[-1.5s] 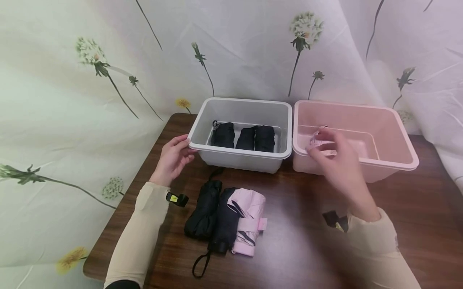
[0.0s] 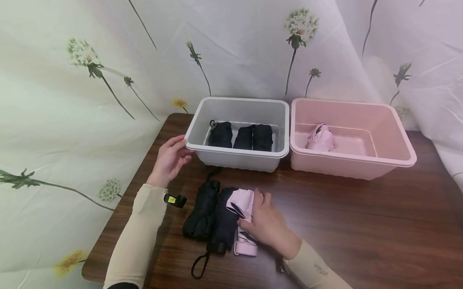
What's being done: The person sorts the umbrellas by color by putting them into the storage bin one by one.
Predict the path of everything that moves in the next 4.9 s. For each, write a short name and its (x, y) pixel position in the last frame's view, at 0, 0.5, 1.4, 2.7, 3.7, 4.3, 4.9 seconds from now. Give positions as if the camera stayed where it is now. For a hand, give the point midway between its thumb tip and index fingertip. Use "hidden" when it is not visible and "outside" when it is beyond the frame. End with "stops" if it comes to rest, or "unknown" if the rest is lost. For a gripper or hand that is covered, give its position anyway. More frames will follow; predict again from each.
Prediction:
pink folded umbrella: (244, 220) (256, 219) (262, 216) (273, 198) (319, 159) (364, 137) (385, 124)
right hand: (239, 204) (244, 206) (249, 207) (262, 186) (308, 156) (348, 130) (370, 117)

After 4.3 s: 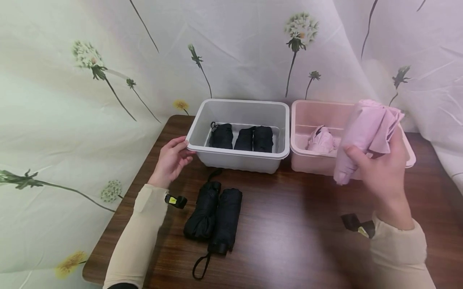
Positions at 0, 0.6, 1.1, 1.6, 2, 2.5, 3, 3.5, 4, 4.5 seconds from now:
pink folded umbrella: (364, 138) (384, 126) (390, 118) (383, 121) (375, 123) (349, 143) stops
right hand: (348, 132) (370, 119) (375, 115) (372, 116) (375, 115) (365, 119) (343, 122) (279, 153) (223, 197) (209, 207)

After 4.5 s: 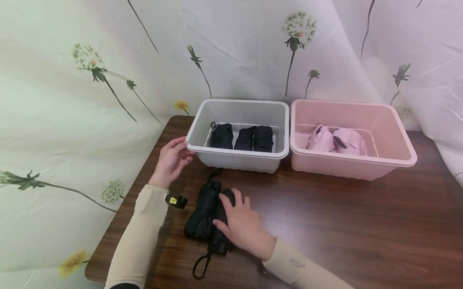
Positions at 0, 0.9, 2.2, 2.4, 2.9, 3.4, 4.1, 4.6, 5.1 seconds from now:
black folded umbrella: (224, 219) (240, 214) (245, 208) (245, 205) (251, 187) (264, 171) (289, 146) (296, 132) (290, 122)
right hand: (209, 207) (220, 210) (232, 199) (233, 195) (239, 181) (254, 166) (281, 139) (289, 125) (282, 116)

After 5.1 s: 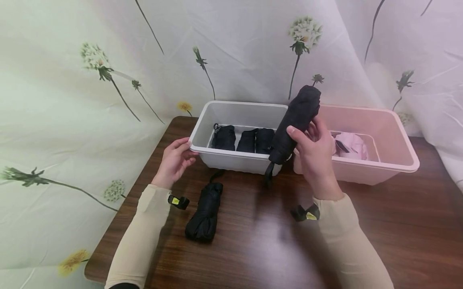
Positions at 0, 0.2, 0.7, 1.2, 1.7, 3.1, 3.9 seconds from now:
black folded umbrella: (294, 124) (290, 122) (280, 120) (271, 122) (267, 121) (249, 137) (249, 137)
right hand: (287, 119) (283, 116) (274, 115) (265, 116) (261, 114) (249, 121) (213, 175)

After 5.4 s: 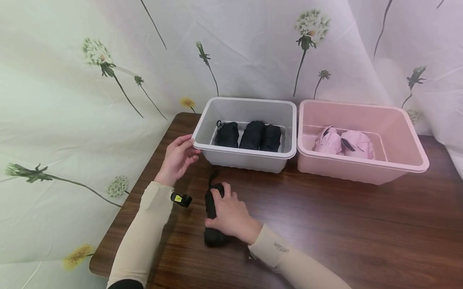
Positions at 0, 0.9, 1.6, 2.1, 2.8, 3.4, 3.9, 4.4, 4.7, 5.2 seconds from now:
black folded umbrella: (216, 214) (221, 212) (229, 206) (236, 183) (256, 147) (275, 124) (278, 119) (279, 118) (270, 127) (277, 136)
right hand: (199, 205) (207, 205) (216, 194) (224, 171) (247, 134) (270, 111) (274, 107) (274, 107) (277, 110) (284, 118)

